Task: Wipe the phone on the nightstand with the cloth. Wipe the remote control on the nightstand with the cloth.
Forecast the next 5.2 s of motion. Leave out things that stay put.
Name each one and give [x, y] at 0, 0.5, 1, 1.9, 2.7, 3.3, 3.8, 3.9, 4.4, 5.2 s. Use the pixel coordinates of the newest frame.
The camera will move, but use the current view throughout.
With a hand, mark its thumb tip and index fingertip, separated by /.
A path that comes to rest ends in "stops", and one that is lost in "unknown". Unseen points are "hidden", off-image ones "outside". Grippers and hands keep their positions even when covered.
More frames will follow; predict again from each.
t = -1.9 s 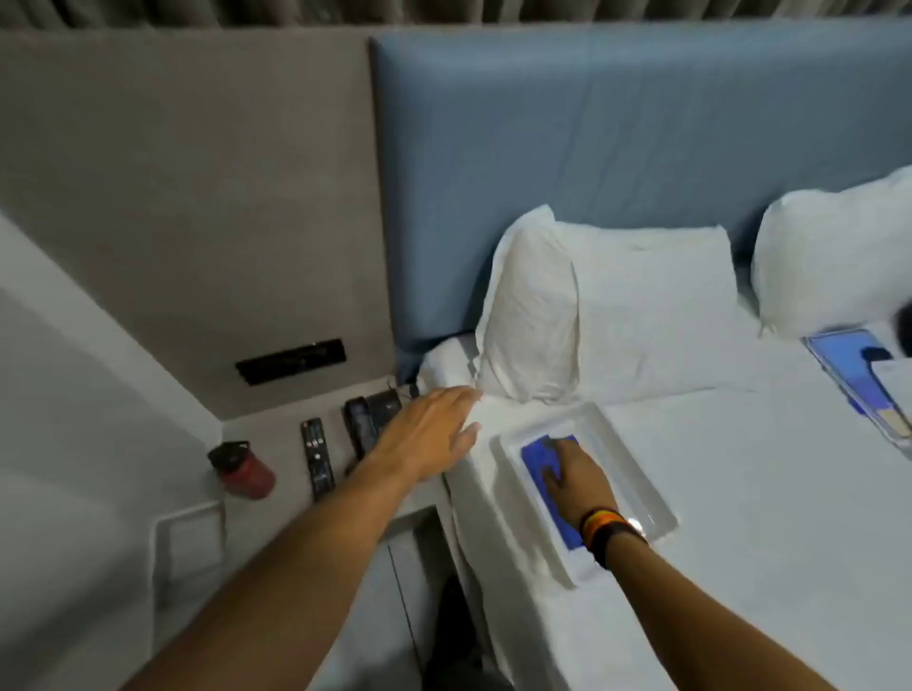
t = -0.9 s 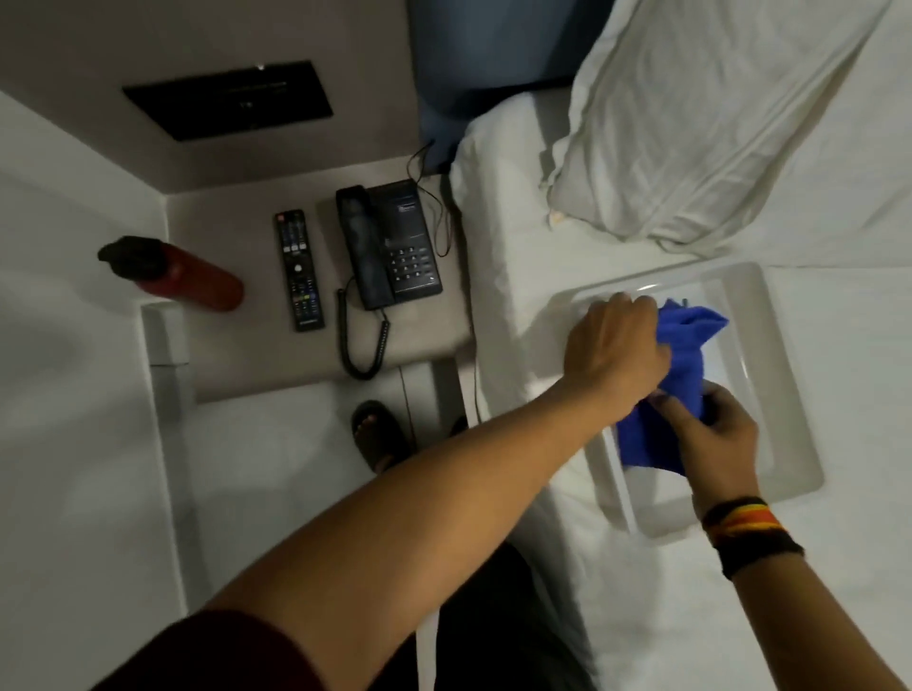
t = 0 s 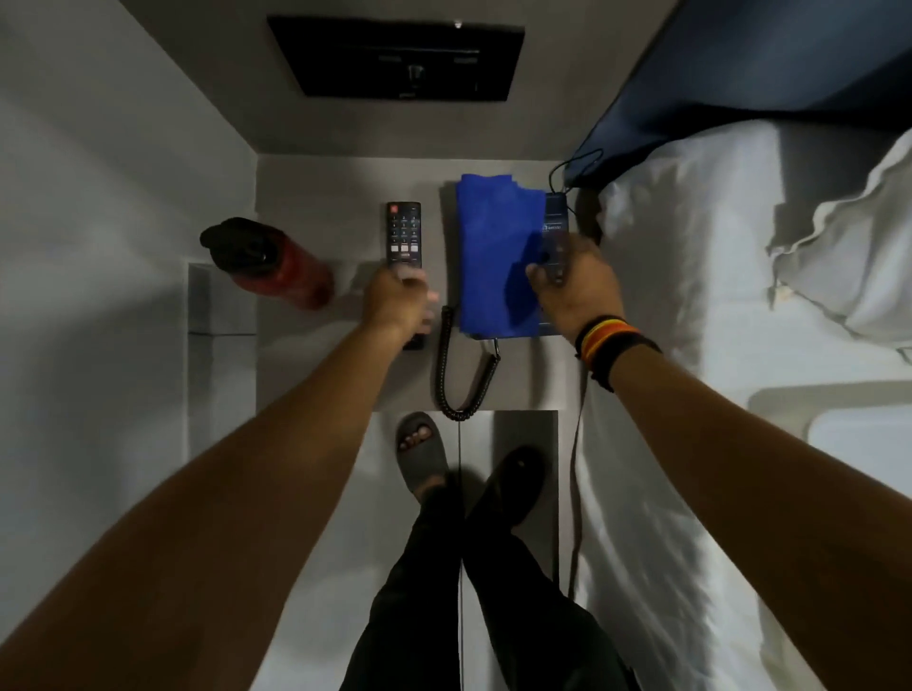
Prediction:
blue cloth: [500, 256] [495, 244] [516, 343] [549, 328] [546, 328] [463, 318] [461, 286] [465, 286] [443, 322] [502, 332]
left hand: [422, 284]/[432, 278] [461, 255]/[459, 275] [472, 261]/[466, 265] [499, 301]/[496, 227] [496, 299]/[497, 229] [446, 278]/[450, 276] [458, 257]/[444, 248] [462, 257]/[444, 250] [443, 288]/[439, 305] [419, 315]/[384, 296]
right hand: [527, 266]/[546, 242] [466, 239]/[481, 190] [518, 398]/[486, 338] [562, 382]/[532, 321] [549, 384]/[529, 322] [529, 286]/[534, 237] [511, 318]/[528, 252] [510, 318]/[528, 251] [449, 357]/[465, 293] [505, 328]/[511, 304]

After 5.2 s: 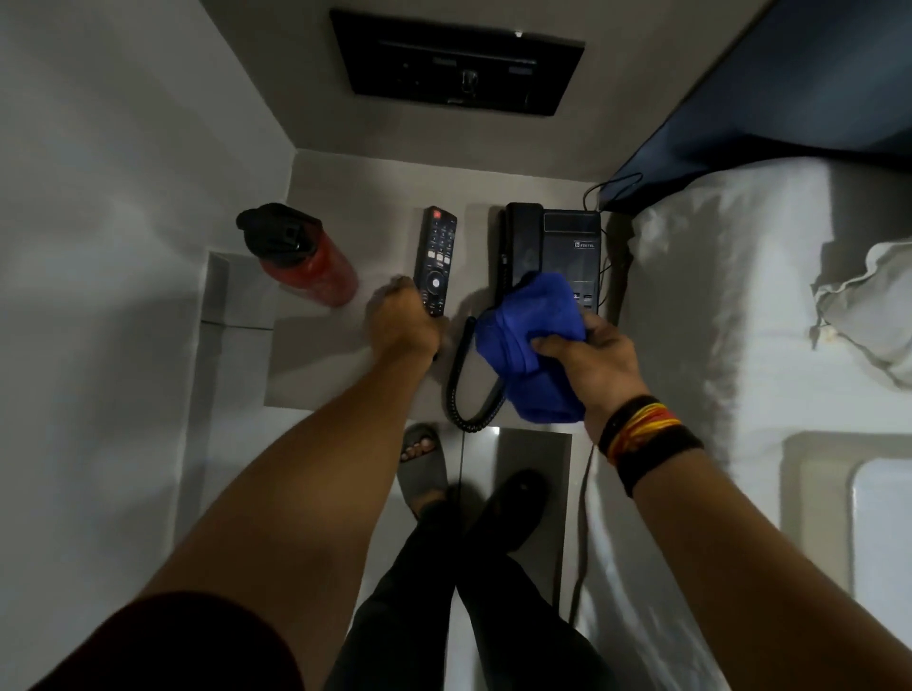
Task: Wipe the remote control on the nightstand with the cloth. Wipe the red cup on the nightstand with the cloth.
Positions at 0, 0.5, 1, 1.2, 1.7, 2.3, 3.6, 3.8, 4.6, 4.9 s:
blue cloth: [530, 346] [469, 230] [487, 398] [528, 244] [446, 372] [446, 412] [335, 98] [278, 184] [281, 298] [413, 409]
black remote control: [435, 278] [448, 332] [413, 361] [444, 356] [440, 309] [431, 326] [427, 282] stops
red bottle with black lid: [302, 256] [302, 256] [302, 256] [302, 256] [302, 256] [302, 256] [319, 245] [247, 192] [270, 228] [289, 257]
left hand: [441, 323]/[406, 300] [405, 298]/[474, 370] [329, 335]/[448, 362] [361, 328]/[471, 380] [345, 325]/[448, 343] [400, 299]/[448, 334] [302, 148]/[279, 168] [255, 110]/[248, 157] [255, 165]/[250, 214] [251, 155]/[252, 191]
right hand: [534, 343]/[542, 318] [495, 299]/[475, 231] [519, 379]/[469, 352] [546, 270]/[523, 219] [460, 468]/[417, 413] [491, 459]/[447, 420] [399, 214]/[354, 112] [327, 282]/[265, 218] [323, 387]/[274, 359] [419, 438]/[389, 408]

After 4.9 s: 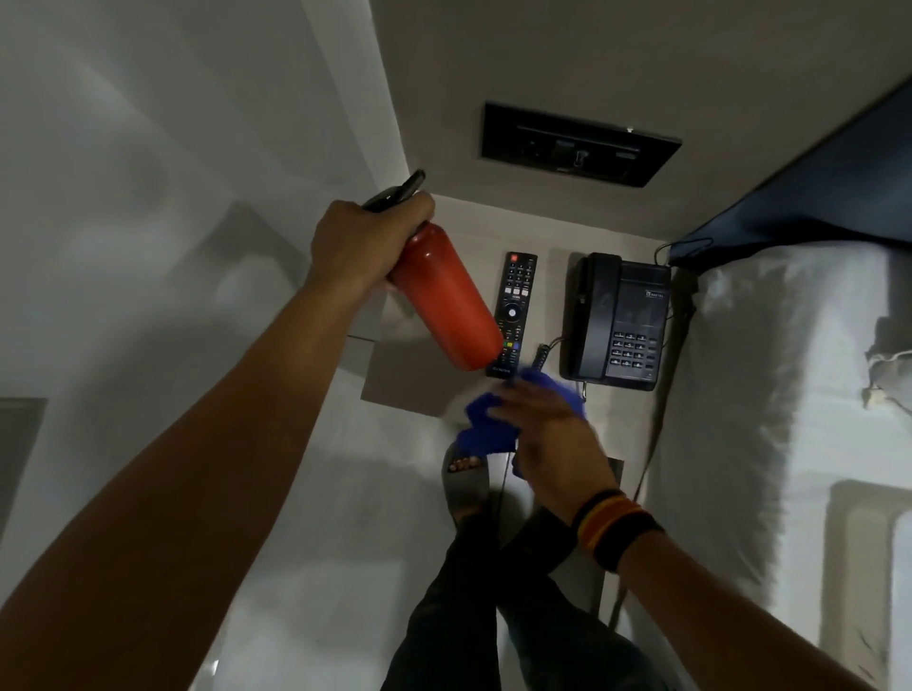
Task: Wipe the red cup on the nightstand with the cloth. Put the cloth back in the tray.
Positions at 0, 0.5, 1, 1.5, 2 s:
blue cloth: [510, 413] [499, 333] [564, 382] [587, 382] [804, 487]
left hand: [430, 208]/[414, 230] [436, 228]/[435, 225] [446, 262]/[430, 235] [480, 298]/[409, 209] [828, 406]/[774, 391]
right hand: [513, 437]/[490, 411] [519, 361]/[493, 319] [595, 380]/[569, 352] [610, 399]/[598, 345] [868, 520]/[818, 466]

